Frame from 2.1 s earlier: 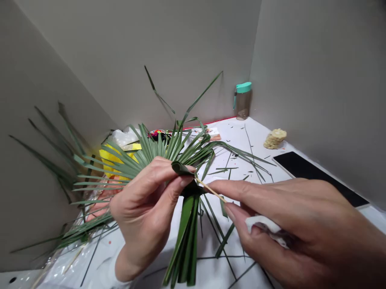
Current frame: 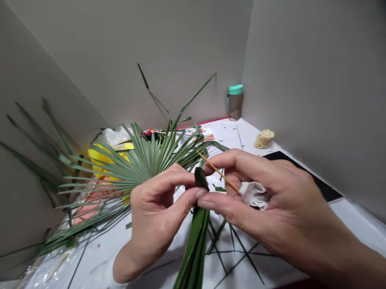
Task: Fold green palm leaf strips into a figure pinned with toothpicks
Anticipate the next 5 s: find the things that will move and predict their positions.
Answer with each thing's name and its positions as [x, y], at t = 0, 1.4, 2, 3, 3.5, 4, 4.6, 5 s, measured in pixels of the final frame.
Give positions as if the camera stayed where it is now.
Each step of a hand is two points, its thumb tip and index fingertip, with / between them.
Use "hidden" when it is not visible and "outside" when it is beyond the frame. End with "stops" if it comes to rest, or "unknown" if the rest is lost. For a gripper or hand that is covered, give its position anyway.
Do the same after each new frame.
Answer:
folded green palm leaf figure: [200, 215] [200, 212] [178, 205] [185, 206] [185, 203] [187, 204] [185, 232] [179, 248]
wooden toothpick: [220, 173] [221, 151] [198, 187] [202, 187] [201, 185] [202, 187] [208, 192] [213, 196]
crumpled white tissue: [254, 195] [256, 170] [251, 214] [249, 215] [248, 215] [245, 213] [243, 240] [247, 231]
left hand: [205, 186]/[208, 183] [211, 191]/[213, 192] [186, 180]/[187, 176] [187, 180]/[201, 178] [188, 178]/[199, 173] [188, 184]/[198, 180] [178, 215]/[183, 187] unknown
right hand: [199, 189]/[201, 182] [211, 165]/[210, 166] [206, 191]/[188, 189] [230, 199]/[205, 216] [231, 198]/[204, 215] [233, 201]/[206, 218] [228, 214]/[192, 221] [227, 222]/[191, 234]

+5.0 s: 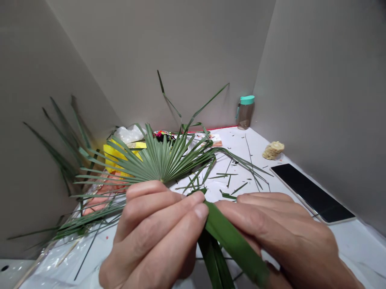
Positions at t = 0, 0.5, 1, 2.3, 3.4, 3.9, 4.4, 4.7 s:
folded green palm leaf figure: [210, 237] [207, 222] [207, 226] [214, 225] [215, 220] [204, 206] [204, 206] [208, 208]
wooden toothpick: [234, 197] [243, 203] hidden hidden [246, 188] [239, 171] [218, 186] [228, 178]
crumpled white tissue: [267, 230] [273, 219] [276, 222] [290, 256] [276, 209] [276, 190] [265, 216] [266, 205]
left hand: [208, 247]/[210, 213] [197, 196]/[210, 194] [204, 203]/[217, 204] [220, 207]/[228, 211] [227, 198]/[229, 207] [213, 184]/[212, 186] [212, 179]/[214, 177] [215, 184]/[218, 185]
right hand: [246, 222]/[215, 228] [226, 200]/[222, 195] [229, 200]/[225, 196] [246, 220]/[215, 218] [221, 198]/[216, 208] [236, 181]/[231, 188] [232, 198]/[217, 193] [231, 187]/[224, 186]

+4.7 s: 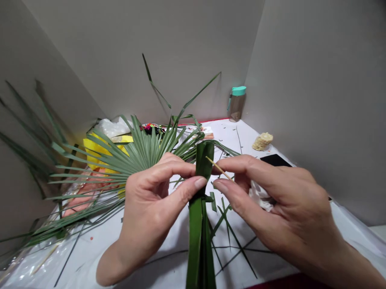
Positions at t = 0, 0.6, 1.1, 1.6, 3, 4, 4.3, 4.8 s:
folded green palm leaf figure: [198, 202] [205, 205] [202, 206] [191, 200] [198, 202] [196, 196] stops
wooden toothpick: [220, 169] [221, 166] [230, 168] [221, 173] [210, 182] [208, 180] stops
left hand: [205, 176]/[209, 177] [212, 180]/[214, 189] [214, 181]/[217, 182] [200, 173]/[200, 167] [201, 178]/[218, 176] [196, 175]/[206, 172] [193, 173]/[208, 167] [199, 172]/[204, 172]
right hand: [223, 179]/[215, 177] [224, 178]/[223, 187] [224, 177]/[217, 181] [235, 190]/[216, 194] [228, 194]/[215, 206] [222, 190]/[209, 196] [223, 189]/[209, 194] [219, 189]/[207, 193]

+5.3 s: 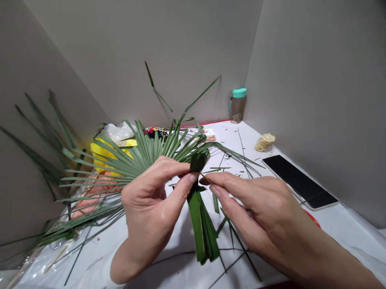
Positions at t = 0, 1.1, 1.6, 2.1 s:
right hand: [219, 191]/[204, 189] [218, 190]/[200, 194] [219, 184]/[209, 197] [219, 193]/[202, 195]

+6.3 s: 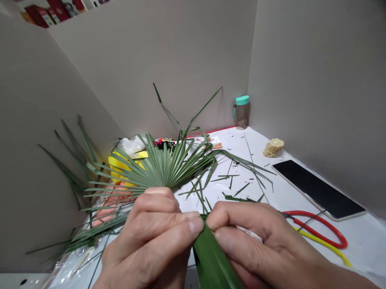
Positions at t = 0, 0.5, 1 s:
folded green palm leaf figure: [209, 257] [207, 253] [208, 244]
left hand: [190, 259]/[197, 218] [192, 257]/[202, 218] [230, 230]/[235, 201]
right hand: [216, 232]/[204, 254] [213, 243]/[206, 253] [217, 247]/[209, 257]

